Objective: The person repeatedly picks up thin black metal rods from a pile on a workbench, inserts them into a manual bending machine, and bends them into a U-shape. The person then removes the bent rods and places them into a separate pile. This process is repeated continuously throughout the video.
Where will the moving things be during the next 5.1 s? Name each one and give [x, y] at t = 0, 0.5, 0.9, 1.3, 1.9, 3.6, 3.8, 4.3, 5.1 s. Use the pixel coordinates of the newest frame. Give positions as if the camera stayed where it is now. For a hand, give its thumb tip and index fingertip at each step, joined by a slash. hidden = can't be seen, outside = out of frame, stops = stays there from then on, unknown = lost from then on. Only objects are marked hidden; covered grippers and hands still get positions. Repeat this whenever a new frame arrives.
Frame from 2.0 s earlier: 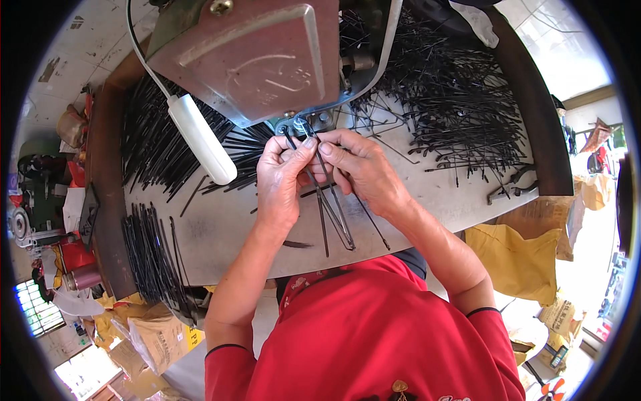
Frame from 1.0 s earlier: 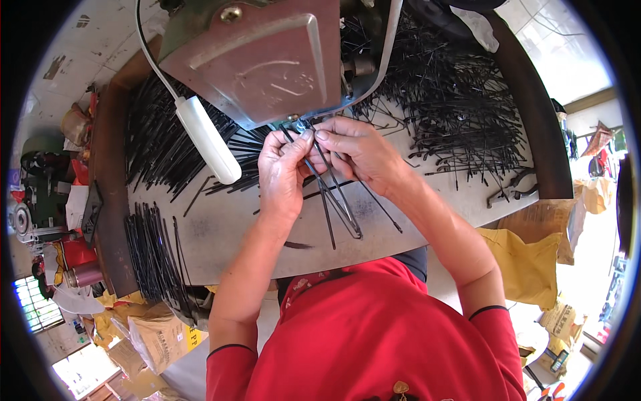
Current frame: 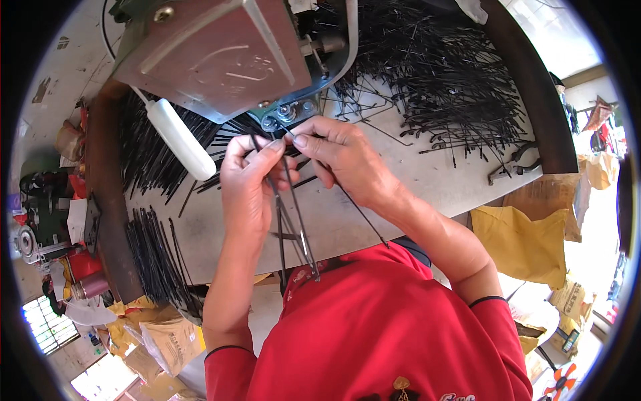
black-handled pliers: [511, 164] [511, 164] [511, 164] [511, 164] [466, 226] [341, 197] [341, 196] [353, 206] [380, 273]
hinged black rod assembly: [286, 213] [315, 198] [335, 198] [356, 210] [343, 197] [328, 200] [329, 201] [352, 201] [393, 202]
thin black metal rod: [346, 192] [351, 204] hidden hidden hidden [302, 225] [302, 226] [294, 238] hidden
left hand: [275, 141]/[265, 145] [292, 154]/[279, 145] [306, 153]/[298, 153] [297, 154]/[297, 150] [298, 150]/[299, 143] [296, 160]/[294, 159] [297, 161]/[296, 159] [299, 165]/[296, 162] [285, 172]/[276, 162]
right hand: [300, 140]/[296, 149] [320, 158]/[313, 158] [330, 196]/[333, 181] [532, 186]/[531, 171] [459, 245]/[450, 238] [359, 217]/[344, 215] [358, 216]/[346, 217] [350, 230]/[362, 242] [407, 307]/[384, 285]

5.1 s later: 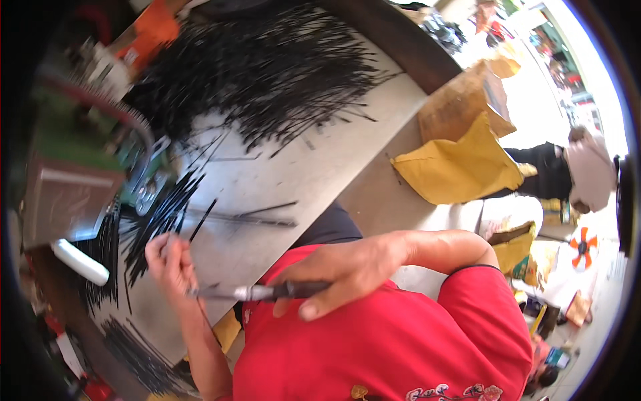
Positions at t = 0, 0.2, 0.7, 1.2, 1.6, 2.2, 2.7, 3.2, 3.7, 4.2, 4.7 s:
black-handled pliers: [262, 292] [281, 206] [298, 160] stops
hinged black rod assembly: [240, 218] [240, 218] [200, 232] [160, 246] [179, 263] [174, 250] [172, 248] [173, 243] [174, 239] [179, 235] [177, 241]
thin black metal rod: hidden hidden hidden hidden [222, 232] [218, 223] [217, 218] [217, 214] [213, 216] [214, 213] [215, 220]
left hand: [175, 238]/[167, 233] [170, 254]/[170, 240] [152, 255]/[158, 237] [160, 240]/[179, 208] [166, 232]/[166, 220] [154, 205]/[152, 212] [153, 200]/[148, 212] [152, 196]/[147, 210] stops
right hand: [309, 310]/[287, 296] [310, 243]/[314, 215] [228, 254]/[232, 235] [177, 277]/[165, 266] [181, 217]/[179, 209] [170, 199]/[167, 198] [167, 193]/[163, 197] [165, 190]/[161, 195] [166, 192]/[161, 196] [165, 191]/[161, 199] [166, 194]/[162, 204]

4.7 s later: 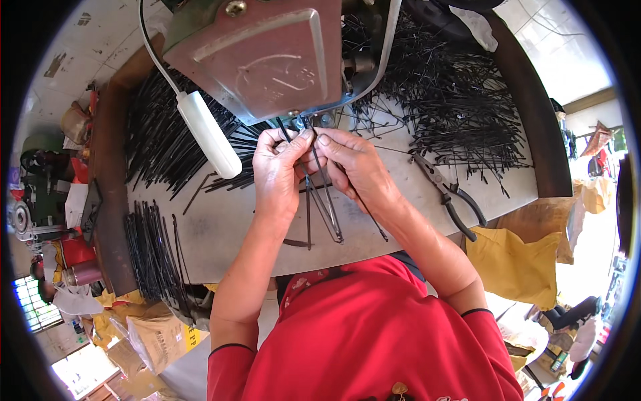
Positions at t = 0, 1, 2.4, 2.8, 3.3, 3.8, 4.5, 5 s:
hinged black rod assembly: [317, 188] [197, 228] [188, 227] stops
short black metal rod: hidden hidden [300, 211] [283, 170] [293, 139] [293, 136] [295, 138] [307, 135]
small hooked black wire: hidden hidden hidden [358, 161] [312, 136] [310, 134] [312, 132] [319, 139]
left hand: [306, 134]/[294, 136] [191, 205]/[176, 185] [298, 197]/[298, 195] [287, 181]/[286, 162] [294, 140]/[291, 124] [292, 140]/[293, 121] [294, 142]/[297, 123] [304, 141]/[304, 133]
right hand: [326, 139]/[309, 144] [467, 175]/[471, 141] [396, 153]/[400, 149] [380, 165]/[374, 156] [321, 148]/[324, 141] [321, 148]/[322, 136] [323, 146]/[323, 140] [326, 148]/[321, 142]

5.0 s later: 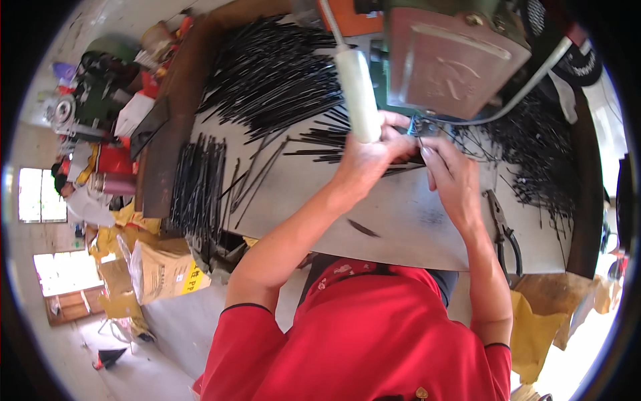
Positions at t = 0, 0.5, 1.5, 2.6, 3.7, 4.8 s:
hinged black rod assembly: [254, 178] [254, 178] [209, 176] hidden hidden hidden
short black metal rod: [413, 135] [415, 186] [429, 204] [436, 194] [419, 165] [418, 158]
small hooked black wire: [422, 143] [451, 185] [416, 198] [421, 182] hidden hidden
left hand: [410, 140]/[409, 132] [347, 183]/[347, 165] [215, 200]/[214, 192] [341, 101]/[341, 88] [400, 132]/[402, 119] [401, 135]/[403, 120]
right hand: [426, 154]/[421, 147] [439, 184]/[434, 178] [432, 209]/[432, 202] [434, 195]/[438, 190] [421, 146]/[412, 142] [416, 148]/[411, 145]

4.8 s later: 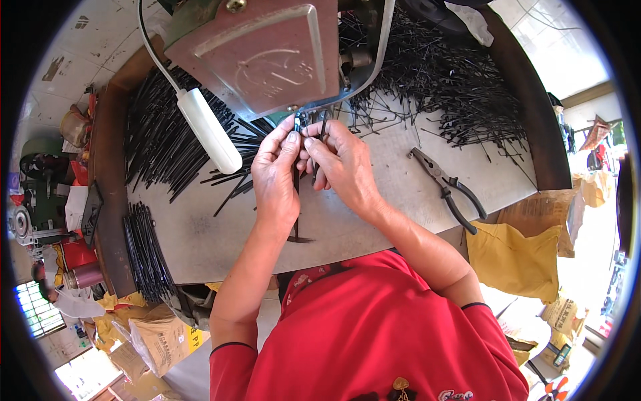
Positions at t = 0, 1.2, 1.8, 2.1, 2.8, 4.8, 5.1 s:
short black metal rod: [319, 150] [322, 150] [324, 151] [325, 150] [324, 148] [310, 136] [319, 135]
long black metal rod: [296, 185] [299, 183] [299, 185] [298, 186] [304, 185] [308, 195] [298, 177]
left hand: [295, 134]/[295, 119] [297, 134]/[295, 118] [298, 134]/[296, 120] [295, 135]/[293, 121] [297, 136]/[295, 121] [305, 169]/[302, 157] [305, 182]/[299, 157]

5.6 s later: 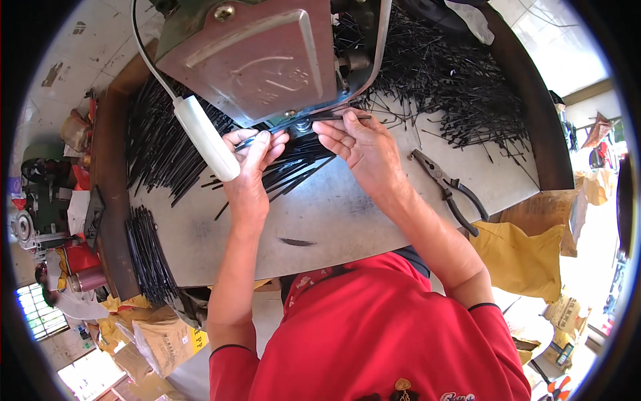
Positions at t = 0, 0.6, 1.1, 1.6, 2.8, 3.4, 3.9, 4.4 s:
short black metal rod: [340, 117] [341, 117] [334, 104] [289, 167] [297, 212] [292, 209] [303, 210] [318, 218]
long black metal rod: [255, 137] [256, 138] [262, 123] [279, 169] [302, 189] [298, 189] [309, 191] [330, 196]
thin black metal rod: hidden hidden hidden hidden [343, 193] [345, 189] [352, 190] [356, 196]
left hand: [263, 135]/[255, 133] [264, 132]/[262, 132] [249, 128]/[245, 124] [241, 140]/[248, 129] [298, 129]/[295, 122] [297, 129]/[296, 121] [302, 140]/[298, 142] [309, 144]/[298, 148]
right hand: [354, 109]/[341, 113] [352, 110]/[340, 114] [349, 92]/[336, 105] [429, 99]/[428, 97] [314, 128]/[312, 136] [312, 127]/[306, 131] [319, 137]/[319, 146] [328, 148]/[318, 146]

